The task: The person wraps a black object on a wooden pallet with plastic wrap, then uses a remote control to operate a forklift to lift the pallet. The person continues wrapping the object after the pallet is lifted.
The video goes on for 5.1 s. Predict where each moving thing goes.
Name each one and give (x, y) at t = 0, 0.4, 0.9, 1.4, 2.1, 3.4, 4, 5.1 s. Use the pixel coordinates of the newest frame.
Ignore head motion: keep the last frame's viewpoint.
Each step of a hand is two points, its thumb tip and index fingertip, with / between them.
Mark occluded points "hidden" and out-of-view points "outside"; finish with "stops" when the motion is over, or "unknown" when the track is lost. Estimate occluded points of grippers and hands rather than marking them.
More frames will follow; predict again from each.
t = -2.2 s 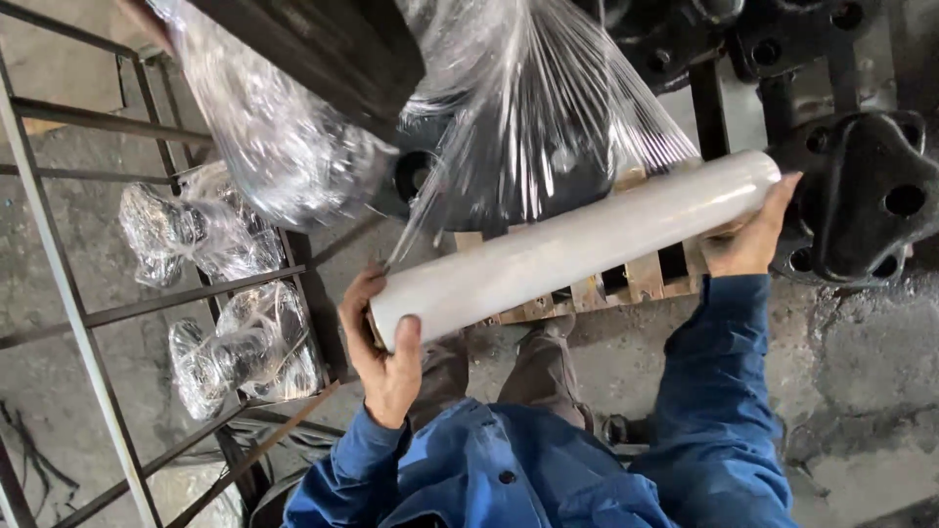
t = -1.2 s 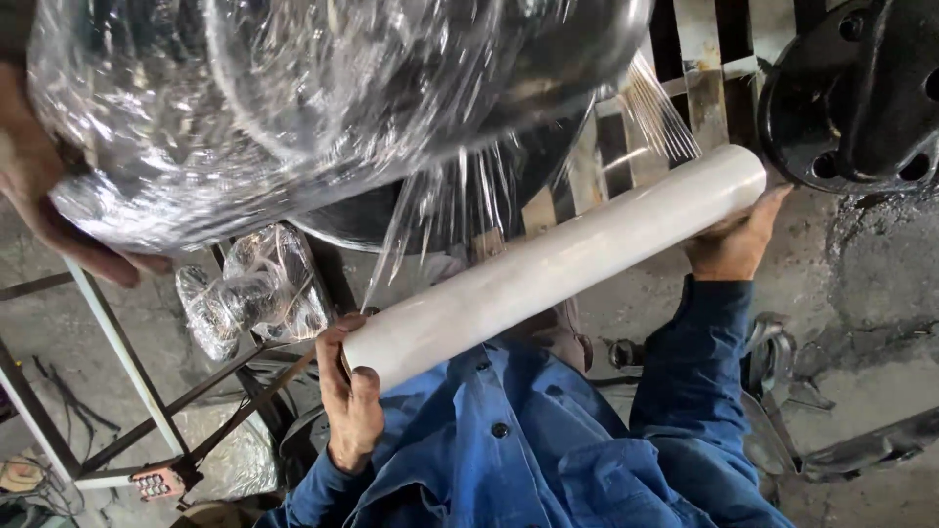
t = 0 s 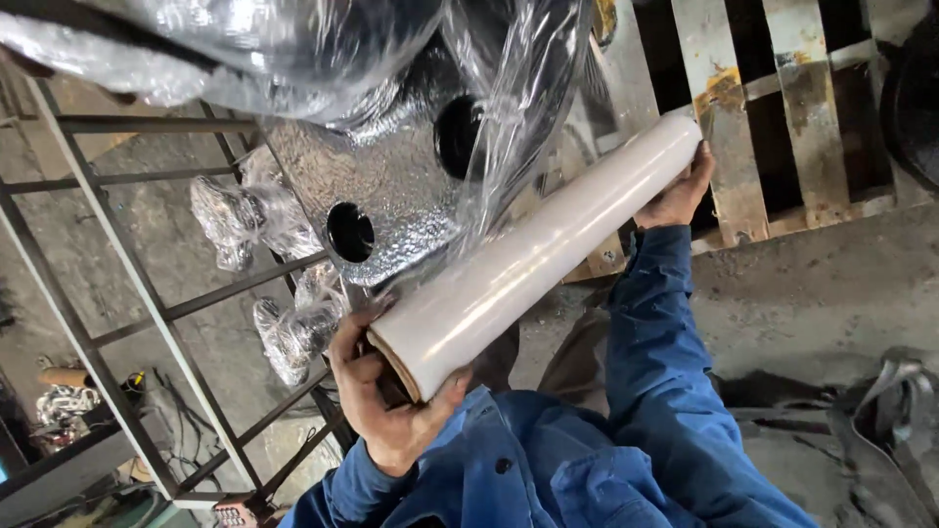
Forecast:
roll of clear stretch wrap: (540, 252) (569, 304) (559, 303) (582, 295) (598, 318) (590, 323) (625, 291) (527, 361)
left hand: (463, 374)/(384, 354) (531, 468)/(456, 432) (544, 474)/(467, 372) (558, 461)/(505, 371) (602, 459)/(551, 398) (693, 526)/(701, 442) (693, 451)/(650, 388) outside/(495, 505)
right hand: (714, 153)/(680, 129) (715, 201)/(672, 173) (713, 257)/(666, 223) (718, 270)/(693, 249) (707, 268)/(680, 243) (704, 269)/(677, 237) (702, 264)/(687, 253) (647, 325)/(622, 300)

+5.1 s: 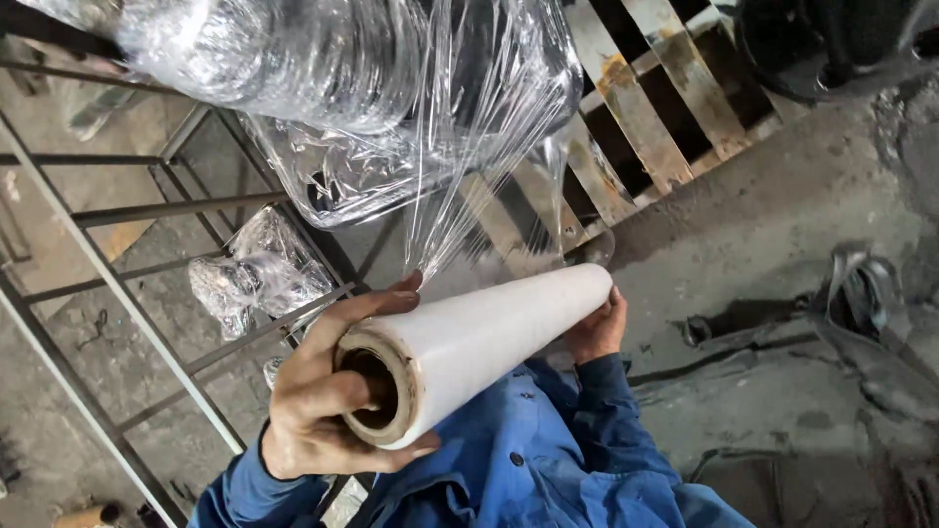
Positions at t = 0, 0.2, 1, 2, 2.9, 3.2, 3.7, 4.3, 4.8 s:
roll of clear stretch wrap: (481, 337) (487, 325) (519, 278) (504, 291) (522, 281) (506, 277) (445, 260) (372, 254) (360, 264)
left hand: (437, 449)/(384, 403) (437, 461)/(388, 396) (432, 373)/(394, 333) (413, 362)/(382, 324) (395, 369)/(341, 319) (332, 348)/(291, 290) (190, 247)/(219, 204) (194, 268)/(216, 224) (171, 296)/(194, 247)
right hand: (617, 292)/(589, 277) (617, 284)/(582, 267) (677, 214)/(654, 220) (684, 233)/(649, 219) (745, 253)/(701, 243) (744, 278)/(700, 260) (718, 335)/(704, 287) (576, 301)/(576, 293) (575, 300)/(578, 275)

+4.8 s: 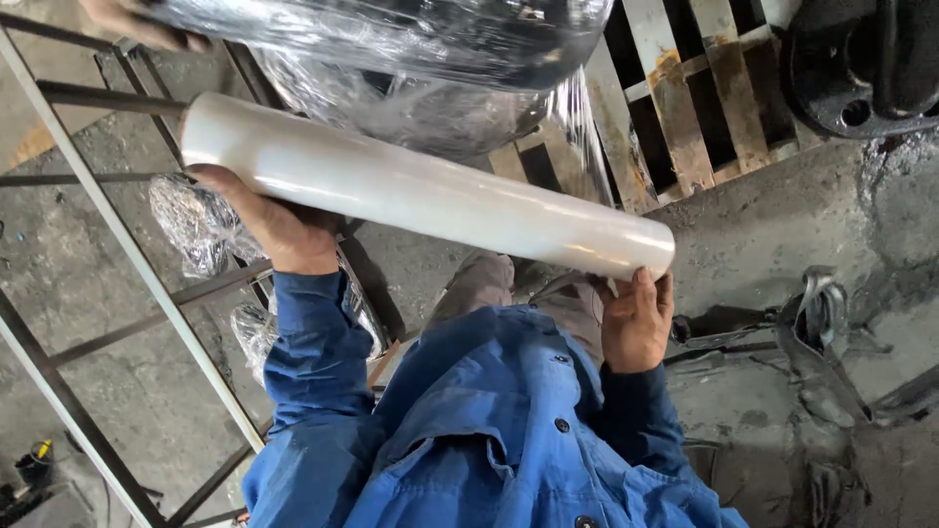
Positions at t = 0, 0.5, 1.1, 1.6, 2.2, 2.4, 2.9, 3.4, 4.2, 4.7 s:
roll of clear stretch wrap: (428, 197) (434, 202) (449, 200) (467, 189) (452, 190) (484, 209) (517, 236) (554, 253) (530, 263) (583, 263)
left hand: (203, 189)/(219, 141) (201, 178)/(223, 122) (190, 169)/(213, 112) (177, 148)/(207, 106) (180, 153)/(234, 88) (199, 184)/(222, 135) (152, 247)/(200, 188) (355, 275)/(405, 238) (367, 222)/(371, 221) (447, 220)/(449, 216)
right hand: (642, 273)/(643, 249) (626, 282)/(632, 257) (654, 296)/(656, 267) (661, 272)/(666, 245) (658, 267)/(653, 244) (719, 278)/(705, 246) (829, 270)/(814, 219) (742, 217)/(702, 191) (752, 292)/(735, 266) (772, 285)/(749, 263)

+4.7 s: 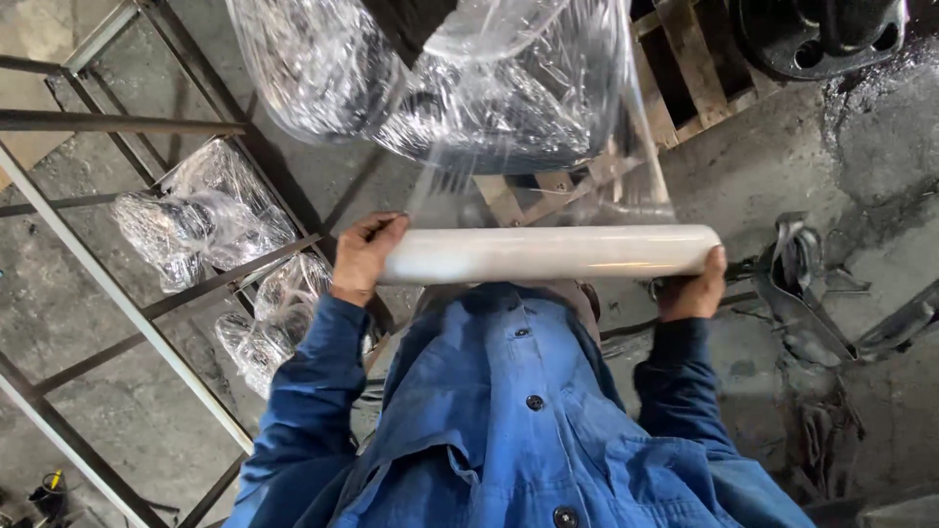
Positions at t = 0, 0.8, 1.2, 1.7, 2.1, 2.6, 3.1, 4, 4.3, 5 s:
roll of clear stretch wrap: (543, 254) (515, 247) (534, 200) (627, 217) (431, 319) (413, 331) (432, 242) (388, 231) (377, 253) (463, 247)
left hand: (402, 229)/(405, 224) (407, 298)/(396, 274) (353, 213)/(344, 200) (398, 295)/(402, 289) (279, 319)/(274, 312) (244, 308)/(243, 292) (253, 193)/(241, 180) (128, 139)/(138, 129) (115, 160)/(138, 136) (212, 243)/(247, 226)
right hand: (725, 251)/(703, 232) (694, 202)/(663, 183) (758, 164)/(729, 133) (762, 170)/(749, 145) (603, 296)/(593, 292) (602, 339)/(585, 327) (625, 284)/(611, 257) (595, 308)/(586, 280) (564, 334)/(557, 308) (654, 257)/(620, 237)

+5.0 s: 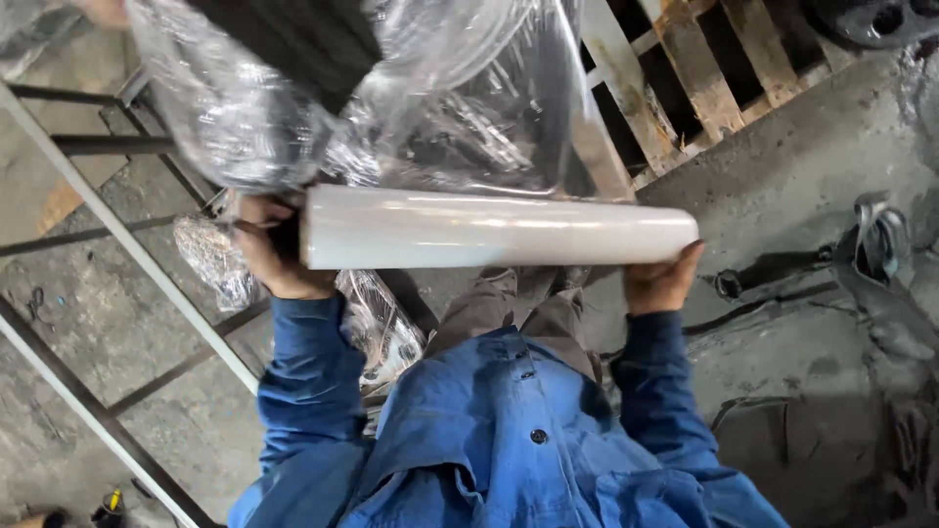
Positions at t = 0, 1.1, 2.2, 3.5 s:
roll of clear stretch wrap: (500, 232) (399, 192) (342, 209) (448, 290)
left hand: (240, 222)/(276, 206) (373, 189)/(352, 187) (345, 224)/(370, 193) (402, 301)/(424, 287)
right hand: (703, 245)/(665, 224) (606, 246)/(606, 235) (252, 113)/(270, 105) (415, 248)/(435, 247)

